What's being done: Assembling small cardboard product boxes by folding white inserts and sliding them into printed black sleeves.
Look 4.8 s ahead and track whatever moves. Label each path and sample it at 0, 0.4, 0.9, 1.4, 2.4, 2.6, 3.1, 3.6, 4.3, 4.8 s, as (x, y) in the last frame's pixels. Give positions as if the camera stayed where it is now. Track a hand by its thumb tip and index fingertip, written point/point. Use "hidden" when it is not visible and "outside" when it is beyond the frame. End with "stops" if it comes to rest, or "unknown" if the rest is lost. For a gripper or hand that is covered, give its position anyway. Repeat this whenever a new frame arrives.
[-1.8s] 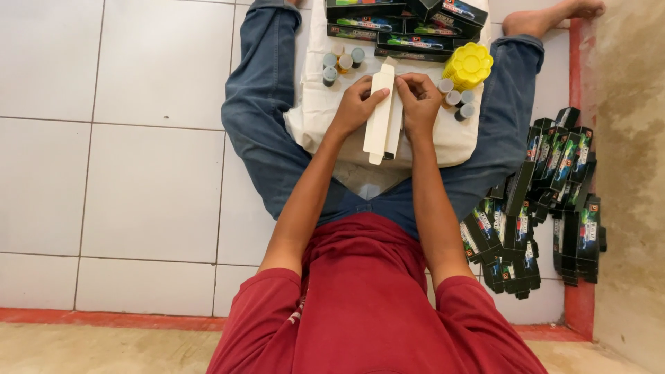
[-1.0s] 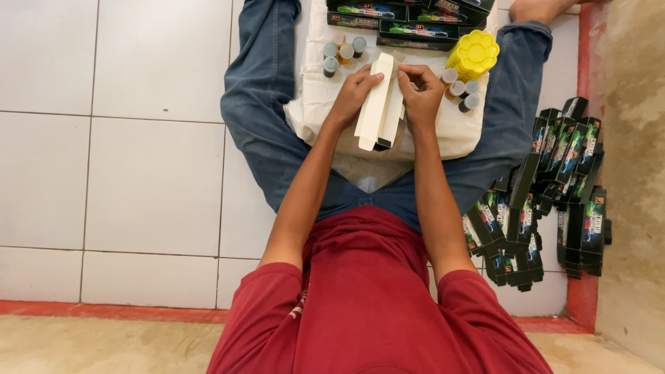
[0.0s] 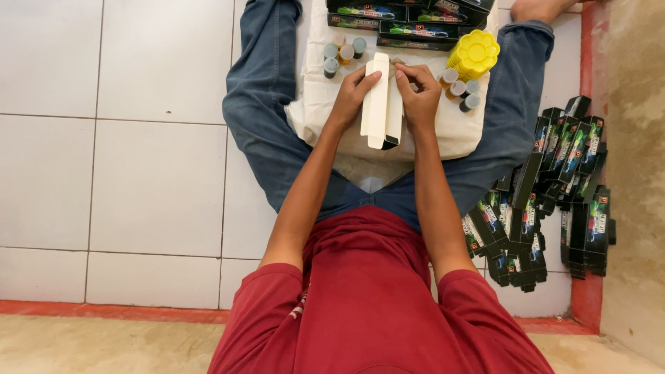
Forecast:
black printed cardboard box with white interior: (381, 103) (393, 104) (389, 109) (373, 115) (384, 115) (378, 111) (384, 117) (382, 113) (373, 93) (383, 61)
left hand: (376, 76)/(385, 74) (365, 70)/(386, 65) (377, 74)/(385, 71) (380, 75)/(385, 73) (385, 75)/(386, 74) (380, 69)/(382, 71) (386, 76)/(387, 75) (379, 72)/(383, 74) (347, 58)/(351, 50) (343, 85)/(333, 53)
right hand: (397, 74)/(395, 66) (402, 74)/(402, 67) (397, 79)/(395, 73) (388, 81)/(390, 77) (391, 77)/(393, 78) (384, 79)/(389, 78) (386, 84)/(392, 80) (386, 81)/(392, 83) (413, 69)/(395, 67) (435, 71)/(429, 51)

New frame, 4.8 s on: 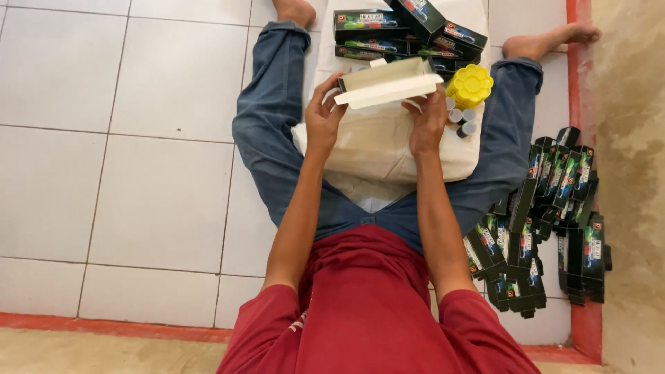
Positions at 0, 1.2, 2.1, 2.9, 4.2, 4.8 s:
black printed cardboard box with white interior: (388, 84) (382, 91) (380, 94) (389, 100) (385, 103) (382, 101)
left hand: (349, 105)/(341, 75) (355, 98)/(341, 73) (341, 89)/(345, 82) (355, 116)/(353, 96) (371, 125)/(371, 103) (362, 107)/(361, 96)
right hand: (437, 94)/(431, 76) (413, 94)/(419, 74) (408, 95)/(410, 93) (423, 94)/(429, 78) (417, 98)/(416, 91) (409, 99)/(413, 86)

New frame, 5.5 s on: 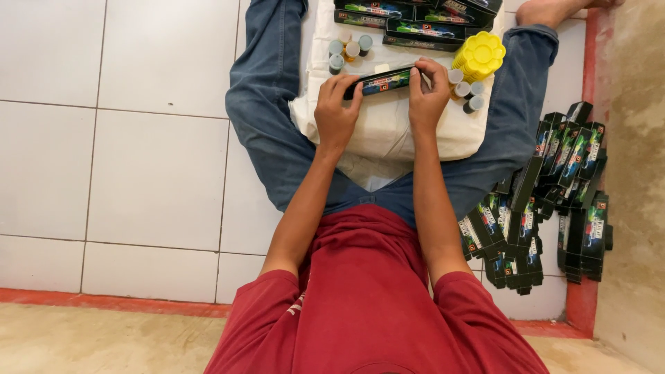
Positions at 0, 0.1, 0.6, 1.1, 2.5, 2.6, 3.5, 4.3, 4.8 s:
black printed cardboard box with white interior: (382, 81) (381, 82) (377, 85) (381, 84) (548, 165) stops
flat black-and-white box blank: (479, 229) (479, 229) (479, 229) (479, 229) (479, 229) (479, 229) (482, 224) (540, 167) (413, 105)
left hand: (360, 88)/(356, 77) (360, 88)/(355, 78) (361, 88)/(359, 84) (366, 98)/(357, 77) (381, 101)/(380, 103) (381, 103)/(382, 102) (382, 105)/(381, 105) (391, 111)/(392, 105) (381, 101)/(379, 86)
right hand: (413, 71)/(416, 65) (412, 71)/(415, 65) (390, 78)/(390, 65) (406, 74)/(405, 63) (536, 193)/(553, 190) (518, 199)/(526, 196) (480, 219)/(496, 220) (573, 170)/(563, 170) (455, 104)/(439, 91)

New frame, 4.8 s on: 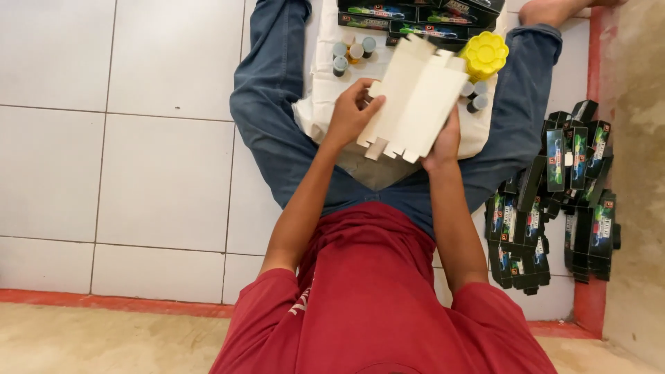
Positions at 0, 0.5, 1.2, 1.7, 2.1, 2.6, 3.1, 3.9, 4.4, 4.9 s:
flat black-and-white box blank: (415, 100) (385, 107) (382, 115) stops
left hand: (383, 99)/(381, 84) (364, 107)/(349, 74) (386, 96)/(386, 70) (390, 99)/(392, 69) (389, 99)/(391, 67) (389, 98)/(395, 72) (389, 102)/(397, 89) stops
right hand: (457, 102)/(441, 89) (418, 102)/(434, 70) (406, 107)/(412, 80) (408, 90)/(409, 74) (408, 90)/(407, 74) (405, 94)/(403, 84) (409, 96)/(403, 86) (413, 96)/(406, 87) (415, 95)/(413, 87) (417, 94)/(415, 87)

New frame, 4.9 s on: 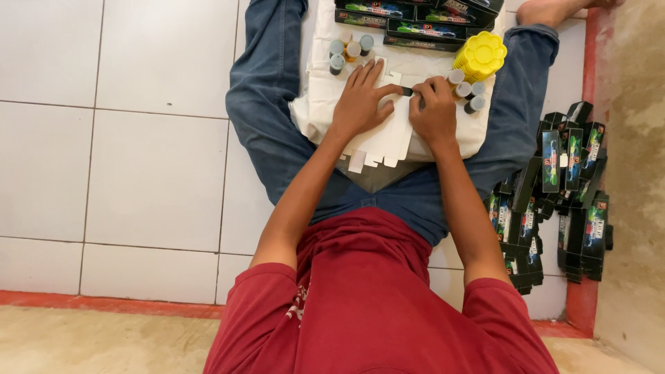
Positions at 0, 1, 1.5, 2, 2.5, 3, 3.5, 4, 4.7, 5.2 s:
left hand: (390, 103)/(398, 89) (389, 99)/(396, 90) (390, 100)/(395, 89) (389, 100)/(394, 85) (389, 99)/(393, 81) (389, 99)/(393, 76) (390, 100)/(396, 73) (388, 99)/(396, 75) (392, 99)/(393, 84) (391, 98)/(389, 82)
right hand: (417, 96)/(415, 89) (419, 96)/(415, 89) (415, 98)/(403, 85) (409, 93)/(406, 85) (415, 91)/(409, 78) (417, 83)/(415, 76) (410, 87)/(410, 86) (405, 91)/(405, 85) (408, 94)/(403, 85) (413, 91)/(412, 86)

